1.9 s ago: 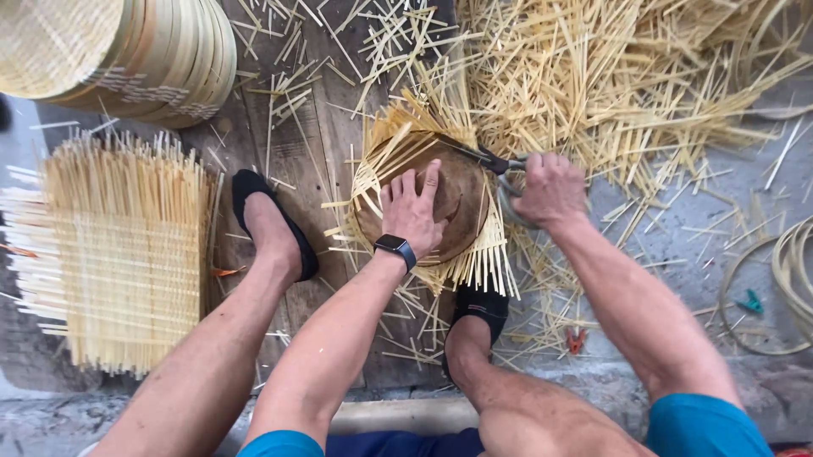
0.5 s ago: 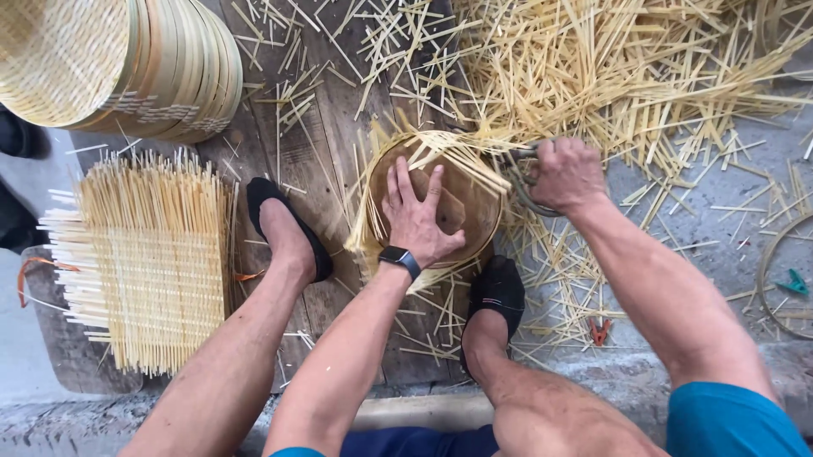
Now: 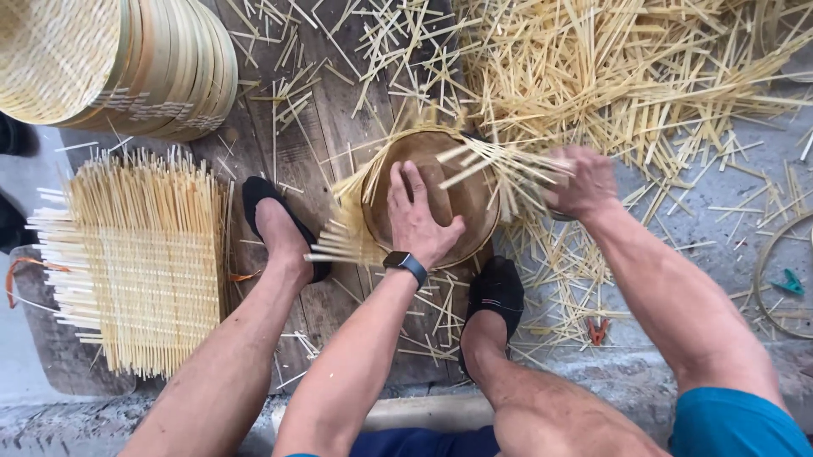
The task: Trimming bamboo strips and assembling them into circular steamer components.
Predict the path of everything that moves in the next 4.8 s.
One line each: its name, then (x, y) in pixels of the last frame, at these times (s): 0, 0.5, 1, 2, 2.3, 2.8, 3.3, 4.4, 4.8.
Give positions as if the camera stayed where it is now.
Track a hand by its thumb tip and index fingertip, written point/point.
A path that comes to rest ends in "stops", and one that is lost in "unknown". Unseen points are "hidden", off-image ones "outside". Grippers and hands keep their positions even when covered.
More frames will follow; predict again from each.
large metal scissors: (521, 163) (510, 160) (511, 166) (512, 160) (522, 164) (523, 167) (511, 166) (504, 161) (603, 132)
left hand: (459, 220)/(404, 158) (446, 243)/(438, 164) (446, 237)/(430, 165) (473, 233)/(453, 183) (459, 247)/(459, 195) (469, 226)/(450, 173) (460, 245)/(464, 208) (439, 251)/(458, 239) (436, 254)/(461, 241)
right hand: (544, 171)/(558, 165) (537, 154)/(549, 161) (545, 167)/(559, 158) (528, 159)/(543, 150) (550, 164)/(565, 168) (552, 154)/(559, 155) (548, 159)/(555, 147) (525, 184)/(550, 152) (581, 158)/(601, 175)

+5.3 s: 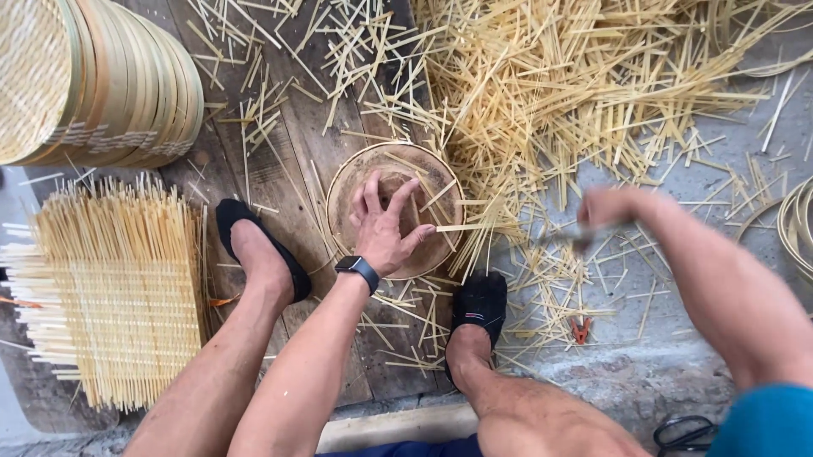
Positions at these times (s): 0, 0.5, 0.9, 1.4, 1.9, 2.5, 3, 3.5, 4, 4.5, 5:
large metal scissors: (572, 236) (561, 113) (551, 179) stops
round wooden mold: (395, 211) (394, 215) (411, 224) (415, 228) (415, 226) (413, 225) (409, 211) (396, 211) (424, 222) (456, 215) (462, 213)
round woven bamboo tray: (395, 211) (394, 215) (411, 224) (415, 228) (416, 224) (417, 220) (415, 204) (401, 198) (423, 168) (302, 157) (384, 188)
pile of bamboo offcuts: (572, 83) (634, 53) (622, 64) stops
left hand: (431, 231)/(416, 183) (422, 236)/(402, 181) (405, 141)/(392, 153) (437, 158)/(425, 160) (355, 198)/(348, 193) (361, 252)/(371, 257) (381, 254)/(390, 250) (376, 257)/(376, 257) (377, 235)/(375, 193) (190, 184)/(236, 211) (284, 176)/(309, 178)
right hand: (576, 250)/(584, 246) (559, 115)/(575, 132) (482, 208)/(489, 191) (470, 206)/(477, 203) (476, 231)/(477, 230) (476, 239)/(474, 245) (473, 233)/(467, 221) (468, 226)/(494, 200) (454, 207)/(434, 197) (497, 219)/(468, 215) (489, 226)/(486, 217)

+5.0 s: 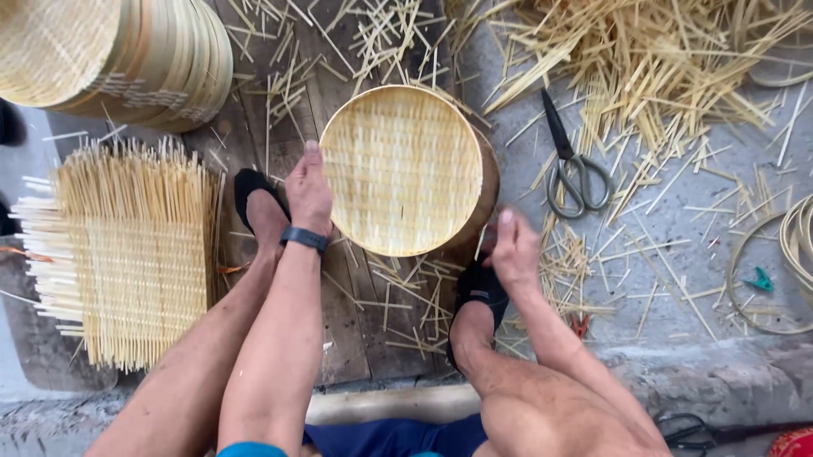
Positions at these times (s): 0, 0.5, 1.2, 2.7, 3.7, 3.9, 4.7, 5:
round woven bamboo tray: (400, 170) (423, 154) (178, 15) hidden (52, 51) (52, 51) hidden hidden
square woven bamboo mat: (137, 256) (137, 256) (137, 256) (142, 238) (443, 183) (440, 183) (446, 175) (446, 175)
left hand: (308, 143)/(330, 150) (465, 218)/(453, 164) (165, 103)/(183, 86) (158, 249)/(156, 240) (313, 176)/(288, 157) (143, 160)/(165, 157) (174, 75)/(180, 86) (390, 173)/(357, 141)
right hand: (503, 213)/(499, 206) (485, 212)/(487, 216) (472, 262)/(471, 255) (486, 258)/(485, 253) (539, 212)/(543, 192) (572, 214)/(567, 207) (599, 206)/(625, 195) (495, 200)/(531, 172)

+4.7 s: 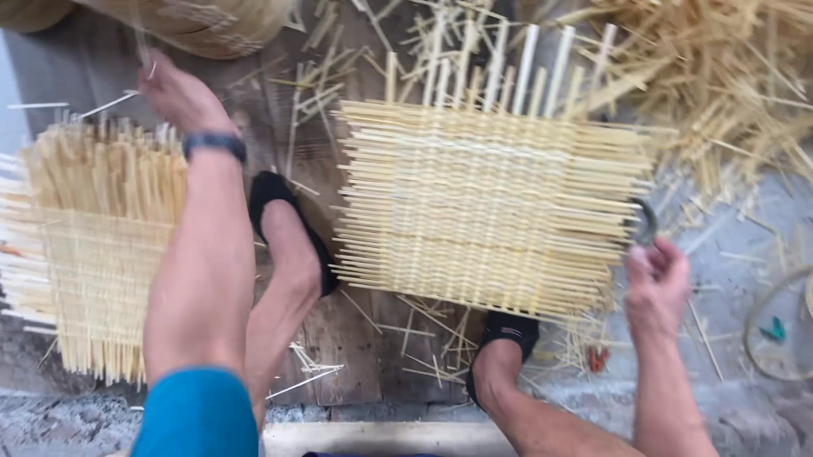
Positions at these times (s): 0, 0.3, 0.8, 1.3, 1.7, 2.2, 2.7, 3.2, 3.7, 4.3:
square woven bamboo mat: (483, 206) (483, 206) (478, 216) (467, 239) (462, 237) (469, 238) (470, 235) stops
left hand: (158, 57)/(161, 68) (429, 208)/(400, 172) (440, 238)/(371, 207) (444, 259)/(396, 173) (444, 256)/(395, 180) (440, 258)/(399, 184) (443, 250)/(379, 161) (448, 234)/(402, 166) (443, 229)/(384, 151) (445, 221)/(395, 155)
right hand: (634, 253)/(657, 241) (536, 243)/(580, 219) (517, 247)/(567, 224) (456, 205)/(445, 121) (456, 198)/(444, 136) (456, 196)/(446, 141) (460, 191)/(451, 137) (461, 189)/(454, 135) (461, 190)/(454, 135) (462, 177)/(461, 126)

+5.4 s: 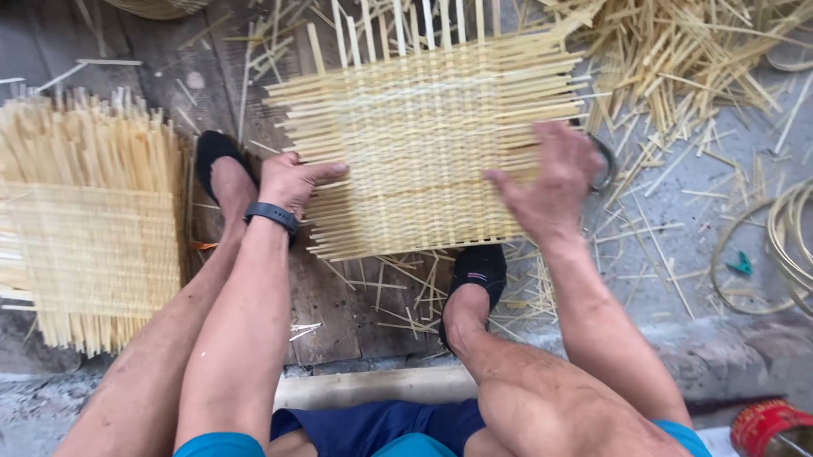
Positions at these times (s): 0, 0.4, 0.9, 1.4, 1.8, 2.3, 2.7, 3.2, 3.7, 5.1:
square woven bamboo mat: (426, 150) (429, 141) (429, 143) (432, 144) (431, 143) (434, 147) (430, 119) (439, 107) (441, 113) (442, 162)
bunch of bamboo hoops: (790, 241) (790, 241) (790, 241) (790, 241) (790, 241) (790, 241) (790, 241) outside (791, 220) (797, 308)
left hand: (342, 168)/(332, 155) (388, 178)/(350, 153) (393, 176)/(357, 154) (397, 175)/(365, 143) (423, 225)/(444, 168) (421, 235)/(444, 166) (424, 223)/(438, 153) (431, 225)/(440, 155) (429, 227)/(439, 155) (415, 119)/(464, 107)
right hand: (485, 173)/(539, 125) (469, 182)/(510, 143) (469, 181)/(512, 145) (473, 181)/(514, 146) (465, 167)/(506, 123) (437, 149)/(437, 51) (485, 105)/(521, 48) (770, 254)/outside (658, 250)/(689, 236) (804, 223)/(776, 215)

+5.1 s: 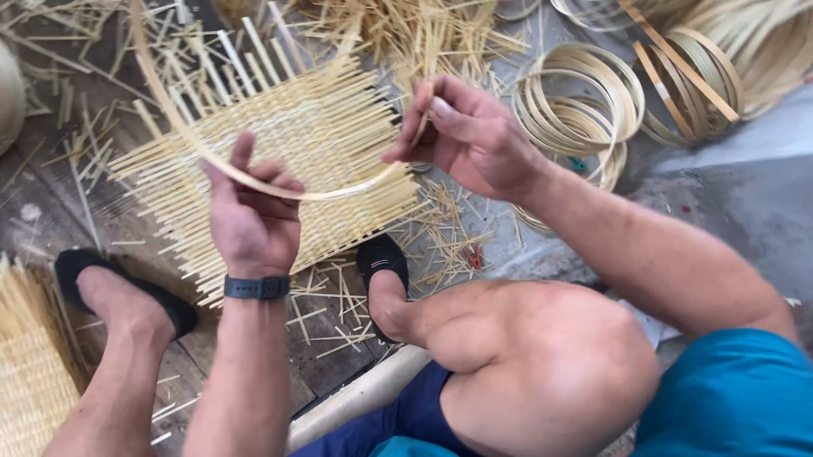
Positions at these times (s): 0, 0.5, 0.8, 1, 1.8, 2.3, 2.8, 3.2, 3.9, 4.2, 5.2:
single bamboo hoop: (280, 63) (256, 147) (237, 151) (230, 159) (225, 178) (248, 161) (252, 162) (281, 199) (286, 193) (297, 187) (284, 188)
left hand: (211, 162)/(258, 141) (162, 194)/(198, 192) (153, 208)/(190, 221) (128, 207)/(165, 225) (116, 225)/(152, 218) (148, 201)/(182, 202) (155, 194)/(177, 204) (217, 228)/(209, 227) (223, 224)/(216, 220) (235, 216)/(226, 214) (224, 149)/(209, 139)
right hand: (449, 100)/(434, 103) (342, 66)/(331, 83) (344, 54)/(337, 89) (342, 59)/(335, 98) (350, 109)/(320, 134) (354, 86)/(325, 111) (343, 99)/(337, 114) (342, 158)/(343, 151) (347, 155)/(351, 147) (359, 150)/(364, 144) (286, 251)/(269, 189)

